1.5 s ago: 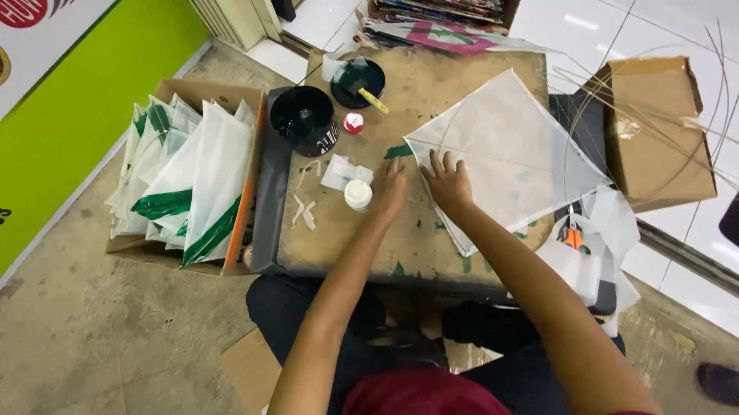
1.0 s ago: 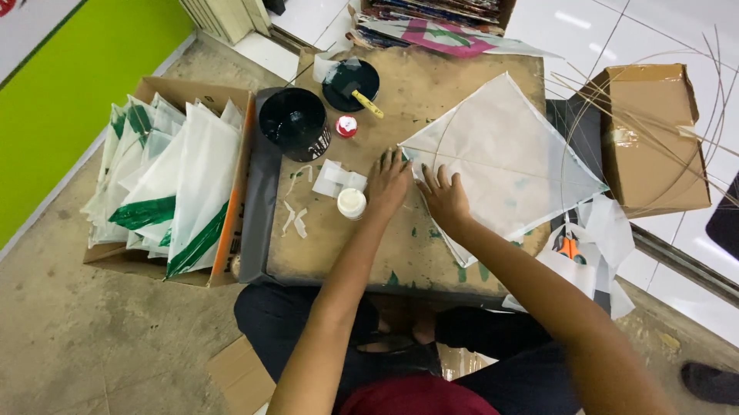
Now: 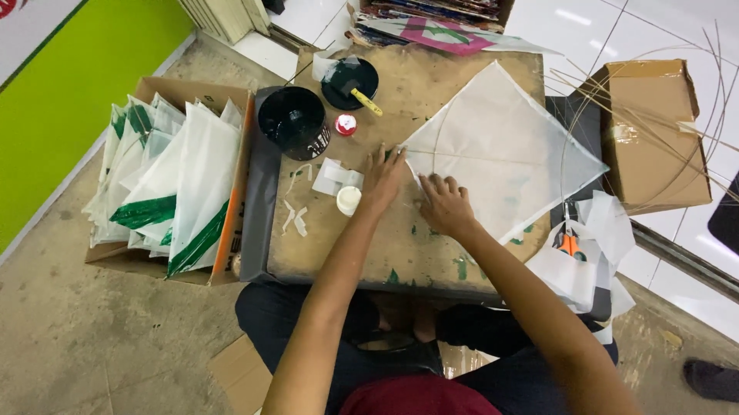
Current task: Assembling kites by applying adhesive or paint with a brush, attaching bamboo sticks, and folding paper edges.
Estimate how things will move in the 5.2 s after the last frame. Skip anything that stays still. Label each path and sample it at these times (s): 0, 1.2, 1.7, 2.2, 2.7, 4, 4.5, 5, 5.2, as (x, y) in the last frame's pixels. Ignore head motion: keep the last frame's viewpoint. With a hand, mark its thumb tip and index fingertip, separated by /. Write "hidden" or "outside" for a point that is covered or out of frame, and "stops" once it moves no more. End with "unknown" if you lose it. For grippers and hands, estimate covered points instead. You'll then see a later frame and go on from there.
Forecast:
left hand: (395, 182)/(404, 149) (396, 178)/(402, 148) (406, 177)/(404, 149) (405, 172)/(406, 148) (398, 167)/(402, 147) (410, 206)/(426, 191) (435, 227)/(442, 218) (432, 220)/(439, 214) (432, 219)/(439, 213)
right hand: (422, 209)/(420, 177) (436, 228)/(437, 201) (446, 256)/(447, 228) (470, 258)/(468, 233) (458, 248)/(460, 219) (460, 232)/(453, 203) (483, 246)/(476, 225) (469, 236)/(468, 216) (471, 232)/(469, 213)

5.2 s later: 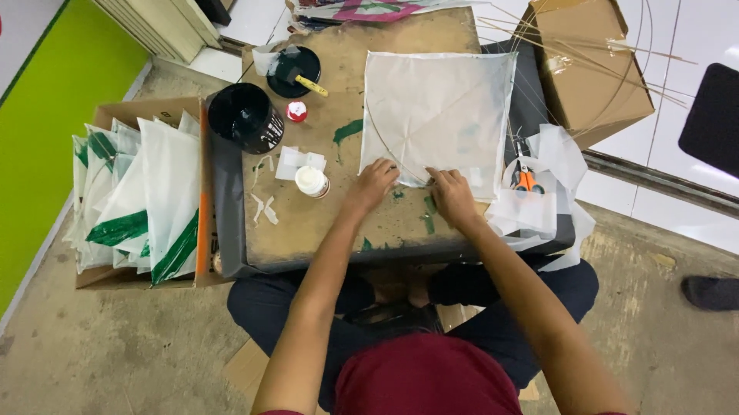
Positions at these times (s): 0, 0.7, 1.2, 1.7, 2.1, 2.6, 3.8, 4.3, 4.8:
small white glue jar: (311, 181) (311, 181) (311, 181) (311, 181) (311, 181) (311, 181) (315, 182) (336, 184) (312, 181)
left hand: (394, 182)/(400, 175) (385, 175)/(396, 169) (405, 180)/(405, 163) (408, 180)/(406, 156) (423, 181)/(417, 153) (415, 179)/(405, 140) (288, 194)/(291, 174) (324, 198)/(327, 170) (317, 200)/(290, 165)
right hand: (433, 186)/(426, 168) (437, 183)/(435, 167) (435, 185)/(439, 165) (448, 189)/(452, 163) (458, 186)/(460, 162) (470, 183)/(462, 162) (329, 192)/(312, 175) (350, 204)/(345, 191) (345, 184)/(334, 176)

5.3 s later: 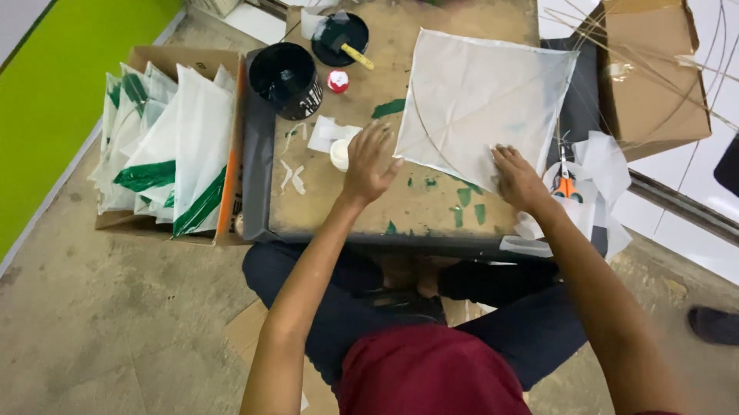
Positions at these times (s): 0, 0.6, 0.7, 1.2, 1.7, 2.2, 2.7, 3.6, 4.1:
white paper kite with bamboo frame: (483, 108) (482, 101) (485, 99) (495, 100) (495, 101) (494, 100) (494, 99) (485, 103) (488, 102)
left hand: (404, 160)/(397, 132) (412, 171)/(417, 149) (416, 174)/(420, 152) (412, 166)/(428, 154) (421, 171)/(439, 147) (417, 165)/(434, 139) (410, 167)/(426, 139) (370, 146)/(382, 126) (434, 180)/(445, 168)
right hand: (495, 176)/(490, 149) (480, 175)/(466, 147) (475, 178)/(470, 146) (442, 204)/(439, 173) (449, 216)/(445, 187) (437, 203)/(442, 171) (431, 210)/(438, 183) (430, 196)/(429, 152) (468, 203)/(454, 171)

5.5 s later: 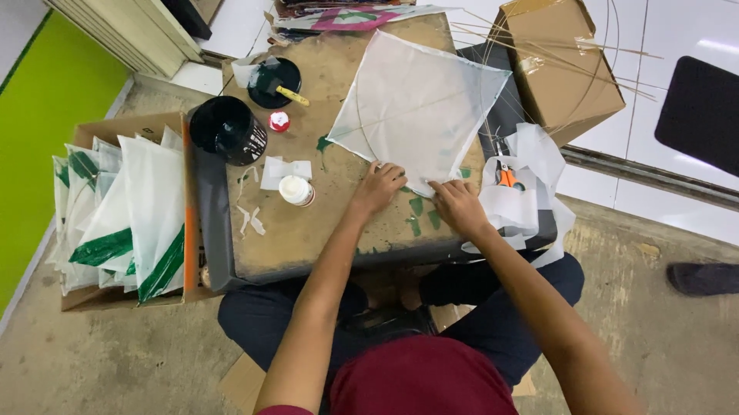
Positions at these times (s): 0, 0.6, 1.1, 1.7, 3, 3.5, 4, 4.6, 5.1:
white paper kite with bamboo frame: (418, 113) (419, 113) (420, 112) (418, 110) (414, 112) (413, 112) (414, 112) (355, 77) (375, 73)
left hand: (399, 184)/(405, 181) (409, 188)/(412, 185) (414, 186)/(416, 182) (415, 182)/(420, 164) (362, 166)/(366, 143) (356, 176)/(359, 148) (353, 181)/(354, 153) (346, 154)/(333, 131) (344, 140)/(309, 133)
right hand: (434, 197)/(428, 182) (441, 195)/(435, 180) (443, 195)/(438, 176) (430, 192)/(433, 165) (412, 193)/(398, 167) (408, 199)/(397, 166) (413, 196)/(393, 162) (452, 103)/(427, 51) (496, 9)/outside

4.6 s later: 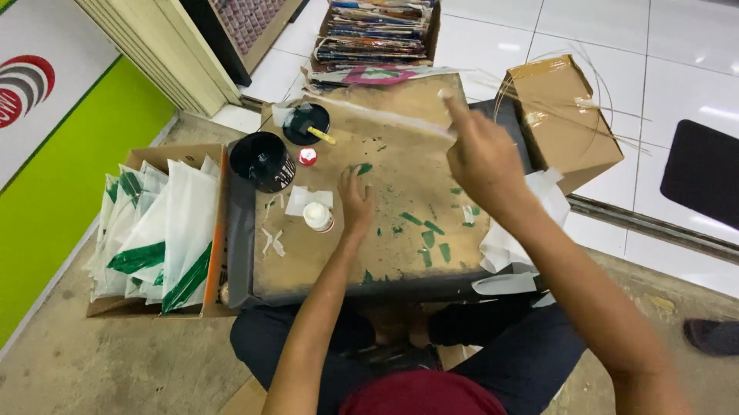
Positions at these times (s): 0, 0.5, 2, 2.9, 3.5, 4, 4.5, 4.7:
white paper kite with bamboo frame: (387, 116) (404, 119) (402, 192) (388, 190) (389, 190) (390, 186) (399, 181) (399, 181)
left hand: (369, 185)/(359, 164) (368, 172)/(337, 166) (355, 223)/(325, 212) (363, 215)/(342, 193) (389, 219)/(380, 199) (389, 219)/(377, 197) (395, 218)/(388, 198) (393, 219)/(388, 200)
right hand: (466, 141)/(447, 99) (503, 71)/(509, 9) (409, 210)/(419, 180) (450, 183)/(457, 156) (462, 162)/(477, 144) (467, 154)/(479, 142) (439, 174)/(437, 150) (408, 205)/(403, 183)

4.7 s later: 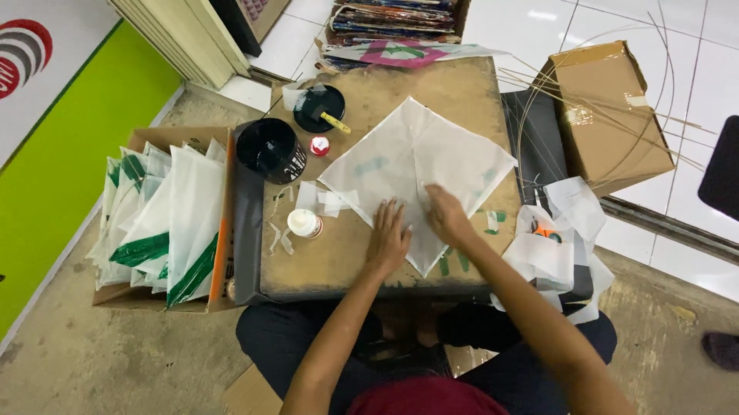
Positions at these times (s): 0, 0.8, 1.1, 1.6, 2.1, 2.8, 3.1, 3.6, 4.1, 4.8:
yellow-handled paintbrush: (329, 118) (329, 118) (329, 118) (329, 118) (320, 108) (327, 110) (370, 112) (435, 145) (461, 171) (469, 143)
left hand: (410, 228)/(405, 206) (372, 209)/(373, 188) (346, 184)/(346, 166) (311, 161)/(311, 145) (299, 138)/(298, 120) (298, 143)/(288, 115) (337, 172)/(335, 150) (385, 228)/(384, 207) (404, 259)/(405, 235) (402, 245)/(406, 228)
right hand: (426, 212)/(422, 187) (411, 215)/(415, 184) (383, 193)/(387, 167) (346, 145)/(344, 113) (332, 129)/(312, 97) (343, 104)/(329, 93) (390, 122)/(393, 104) (451, 170)/(463, 153) (479, 206)/(487, 189) (484, 182)/(502, 162)

